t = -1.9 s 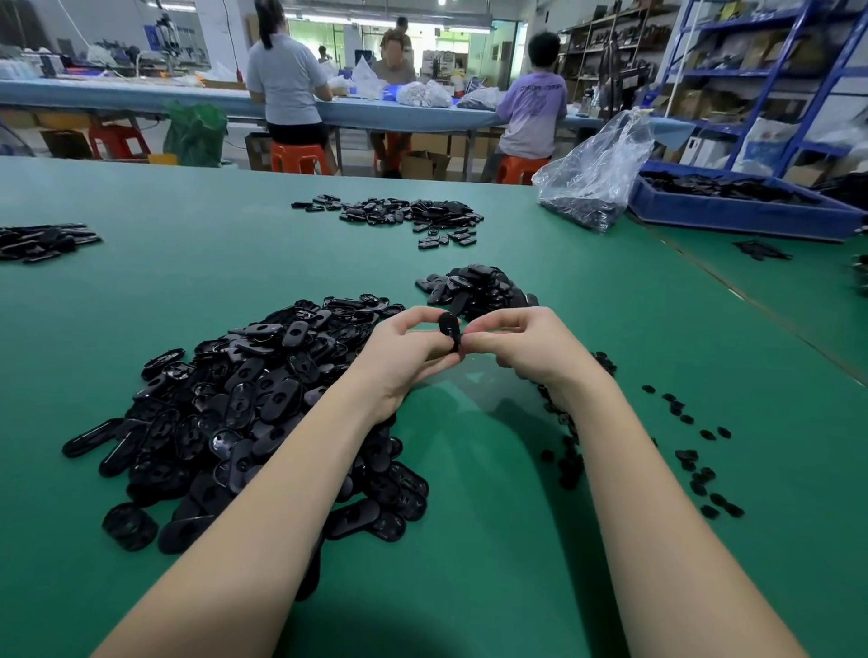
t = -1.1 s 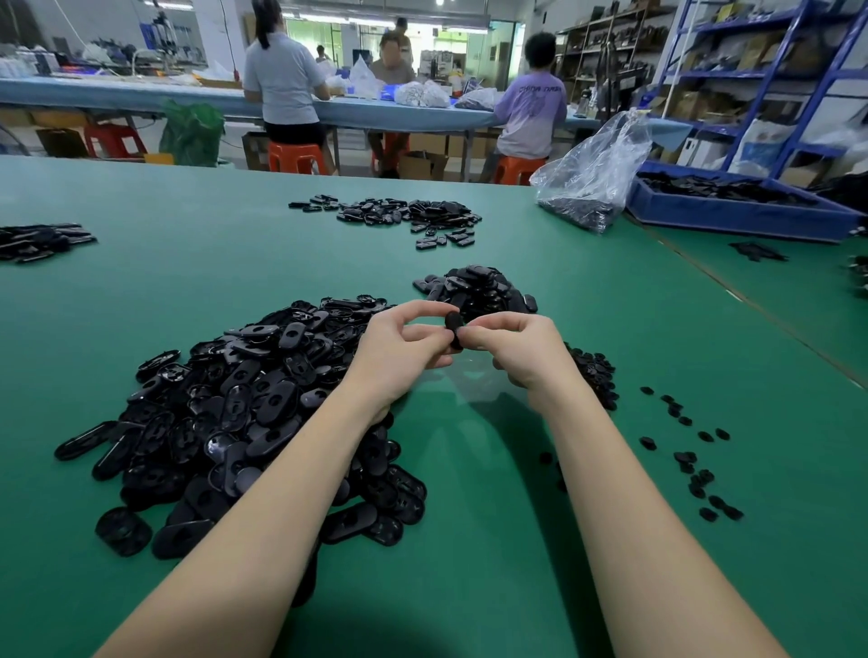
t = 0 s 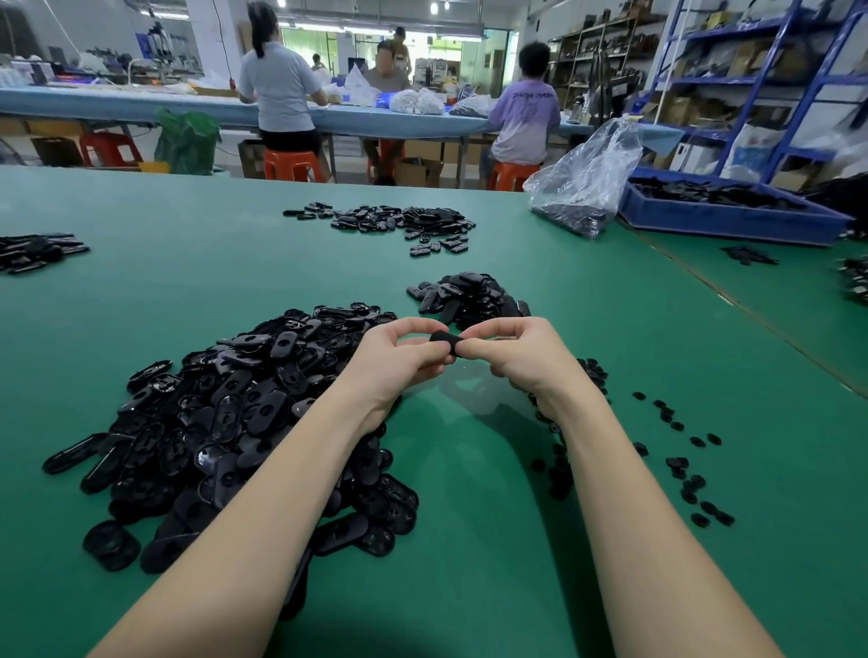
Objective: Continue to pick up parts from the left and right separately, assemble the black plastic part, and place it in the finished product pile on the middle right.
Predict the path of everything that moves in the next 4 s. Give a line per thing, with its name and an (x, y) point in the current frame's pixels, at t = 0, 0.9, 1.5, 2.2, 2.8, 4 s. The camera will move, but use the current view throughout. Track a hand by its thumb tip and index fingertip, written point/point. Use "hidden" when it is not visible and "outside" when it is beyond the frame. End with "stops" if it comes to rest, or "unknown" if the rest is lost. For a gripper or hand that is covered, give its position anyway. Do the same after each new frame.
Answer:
black oval plastic part: (443, 342) (449, 341) (472, 325) stops
black oval plastic part: hidden hidden hidden hidden (469, 362) (461, 334)
left hand: (448, 351)/(447, 336) (438, 343)/(432, 329) (424, 320)/(426, 318) (385, 385)/(400, 386) (469, 356)/(472, 345) (449, 328)/(448, 319)
right hand: (454, 344)/(464, 344) (454, 350)/(459, 336) (485, 327)/(486, 316) (462, 365)/(461, 370) (526, 430)/(526, 420) (473, 334)/(474, 327)

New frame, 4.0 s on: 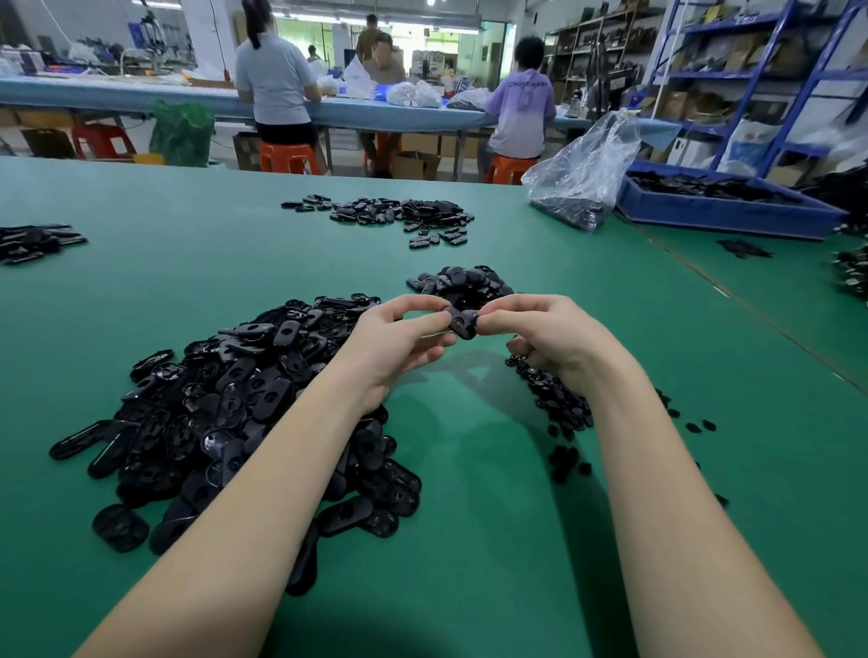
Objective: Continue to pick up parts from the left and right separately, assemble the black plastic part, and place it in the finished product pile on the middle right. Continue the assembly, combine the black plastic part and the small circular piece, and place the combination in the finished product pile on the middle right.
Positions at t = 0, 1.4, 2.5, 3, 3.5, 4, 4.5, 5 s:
black oval plastic part: (462, 323) (456, 325) (450, 332) (450, 339) (474, 304) stops
black oval plastic part: hidden hidden hidden hidden hidden hidden (389, 349) (412, 343)
left hand: (450, 317)/(449, 308) (454, 335)/(457, 318) (453, 345)/(452, 333) (442, 340)/(438, 327) (440, 340)/(440, 341) (441, 329)/(445, 335) (388, 354)/(391, 338) (414, 331)/(408, 337)
right hand: (474, 323)/(475, 315) (455, 330)/(469, 329) (461, 337)/(473, 336) (458, 349)/(458, 335) (483, 307)/(481, 295) (469, 324)/(467, 325) (445, 357)/(441, 363) (451, 351)/(447, 356)

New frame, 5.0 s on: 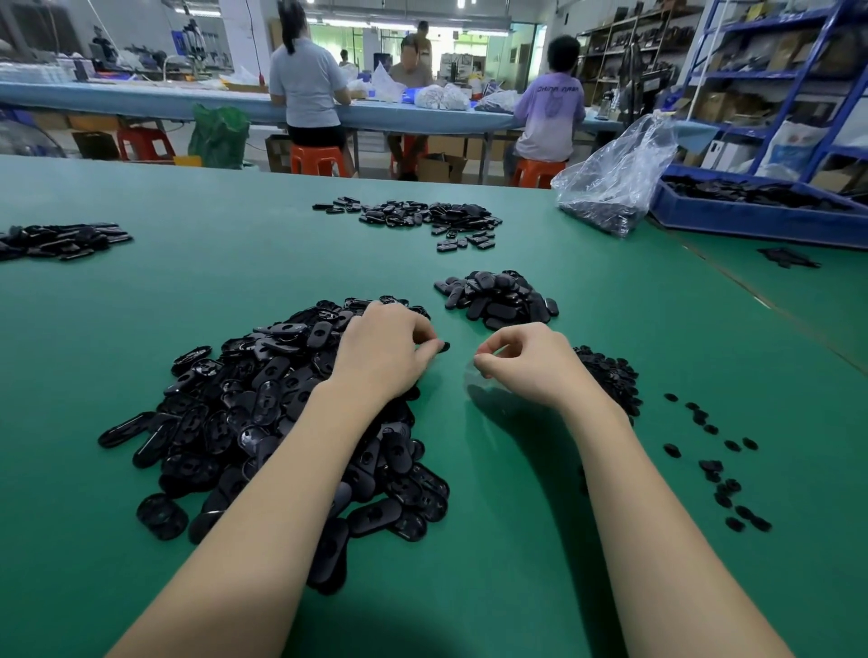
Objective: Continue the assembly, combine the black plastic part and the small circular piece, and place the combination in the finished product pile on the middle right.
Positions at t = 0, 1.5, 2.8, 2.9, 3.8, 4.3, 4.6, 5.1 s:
black oval plastic part: (441, 347) (476, 345) (476, 341) (473, 342) (470, 343) (504, 311) (512, 298) hidden
left hand: (443, 336)/(436, 341) (466, 348)/(471, 335) (466, 352)/(482, 338) (468, 353)/(481, 340) (474, 351)/(477, 344) (461, 334)/(456, 331) (461, 342)/(461, 342) (431, 308)/(451, 324)
right hand: (480, 356)/(476, 361) (534, 350)/(530, 354) (480, 339)/(492, 338) (478, 343)/(494, 344) (475, 348)/(490, 347) (509, 317)/(516, 313) (509, 298)/(516, 291) (503, 327)/(500, 329)

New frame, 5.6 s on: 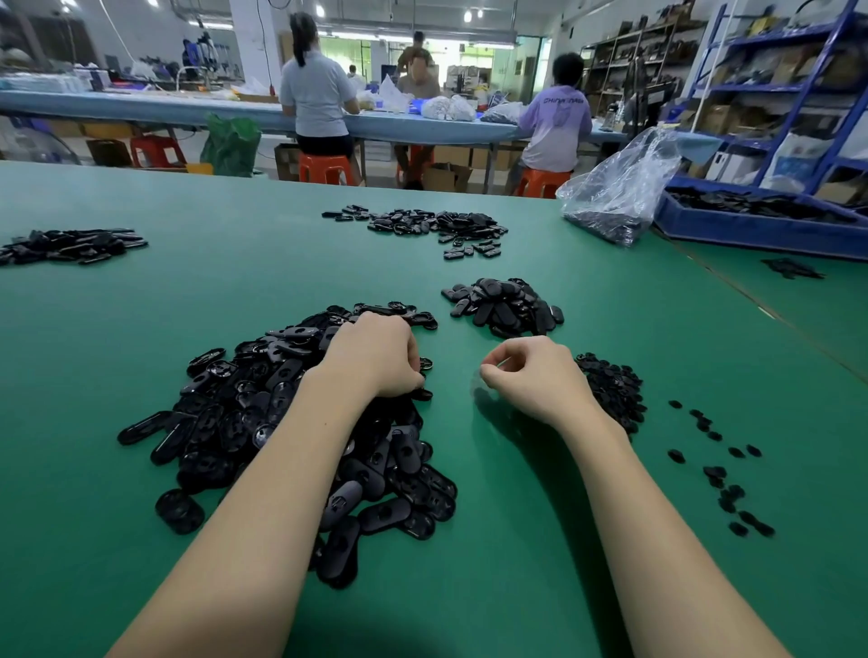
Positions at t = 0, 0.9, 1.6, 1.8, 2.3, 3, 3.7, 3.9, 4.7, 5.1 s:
black oval plastic part: hidden (484, 359) (485, 353) (489, 351) (488, 347) (489, 343) (483, 344) (480, 339) (550, 315) (555, 316)
small black round piece: hidden (547, 358) (519, 343) (501, 345) hidden hidden hidden hidden hidden hidden
left hand: (417, 372)/(415, 374) (479, 344)/(481, 342) (476, 372)/(492, 349) (481, 371)/(495, 346) (480, 363)/(491, 342) (482, 358)/(488, 341) (482, 358)/(480, 345) (479, 351)/(477, 338) (478, 347)/(476, 349) (469, 344)/(479, 346)
right hand: (487, 367)/(484, 373) (560, 358)/(544, 357) (524, 334)/(517, 345) (509, 346)/(501, 344) (498, 351)/(499, 349) (491, 348)/(501, 353) (488, 357)/(504, 357) (484, 350)/(499, 350) (556, 310)/(563, 316) (561, 318)/(560, 316)

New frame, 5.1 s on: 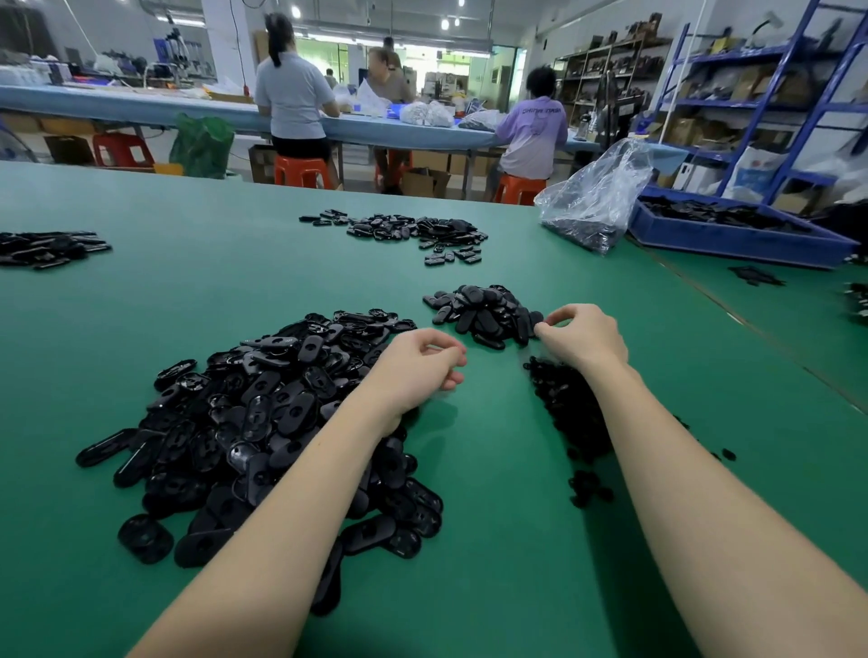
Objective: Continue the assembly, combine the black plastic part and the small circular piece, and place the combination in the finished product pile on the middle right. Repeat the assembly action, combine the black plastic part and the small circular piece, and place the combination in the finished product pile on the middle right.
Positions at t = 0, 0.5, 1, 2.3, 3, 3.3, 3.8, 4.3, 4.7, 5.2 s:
black oval plastic part: hidden hidden hidden (468, 363) (473, 348) (480, 350) (485, 347) (474, 352) stops
left hand: (452, 353)/(463, 355) (414, 379)/(424, 383) (449, 379)/(449, 375) (448, 376)/(453, 360) (468, 364)/(475, 338) (476, 358)/(475, 349) (477, 361)/(484, 339) (473, 357)/(468, 350) (477, 372)/(483, 358) (477, 369)/(481, 359)
right hand: (543, 325)/(542, 323) (467, 384)/(464, 391) (483, 377)/(478, 386) (550, 365)/(547, 368) (486, 359)/(489, 356) (491, 356)/(494, 354) (489, 352)/(497, 349) (480, 354)/(490, 357) (483, 365)/(496, 368) (475, 366)/(492, 368)

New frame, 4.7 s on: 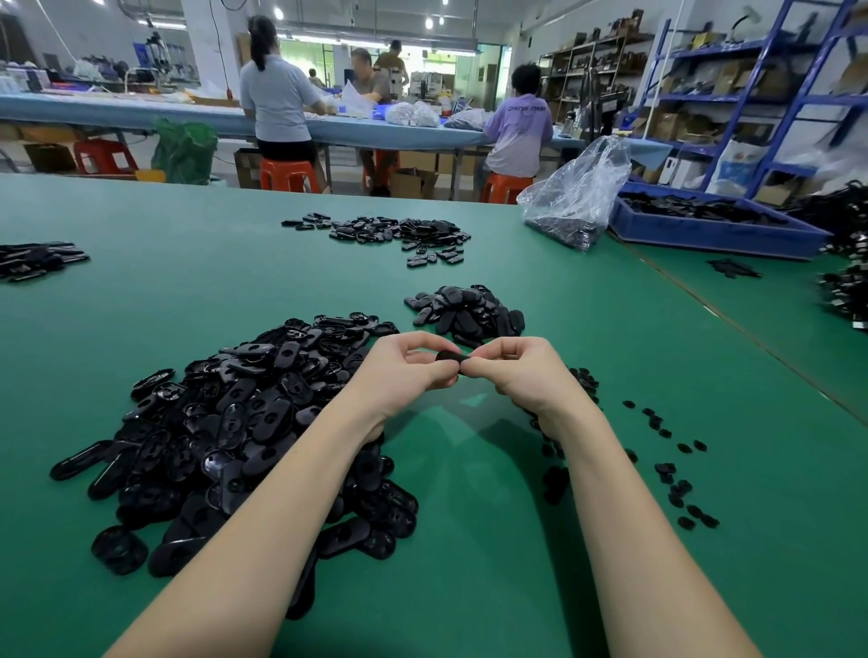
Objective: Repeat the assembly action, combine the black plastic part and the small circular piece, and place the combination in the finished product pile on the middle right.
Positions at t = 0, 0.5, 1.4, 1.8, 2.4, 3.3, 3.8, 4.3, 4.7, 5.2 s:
black oval plastic part: (450, 358) (449, 360) (510, 300) hidden hidden hidden hidden hidden hidden hidden
black oval plastic part: hidden hidden hidden hidden (396, 378) (430, 376) (449, 376) (450, 377) (452, 375) (451, 366)
left hand: (453, 372)/(458, 359) (453, 370)/(456, 360) (446, 379)/(445, 375) (449, 382)/(447, 377) (379, 371)/(405, 364) (421, 353)/(432, 363) (426, 377)/(452, 365) (431, 383)/(446, 369) (431, 384)/(446, 369) (436, 380)/(445, 360)
right hand: (459, 365)/(471, 368) (451, 367)/(467, 368) (514, 306)/(519, 305) (501, 307)/(506, 309) (454, 379)/(453, 387) (452, 377)/(449, 387) (513, 361)/(499, 364) (520, 376)/(505, 369) (518, 379)/(510, 375) (479, 359)/(474, 353)

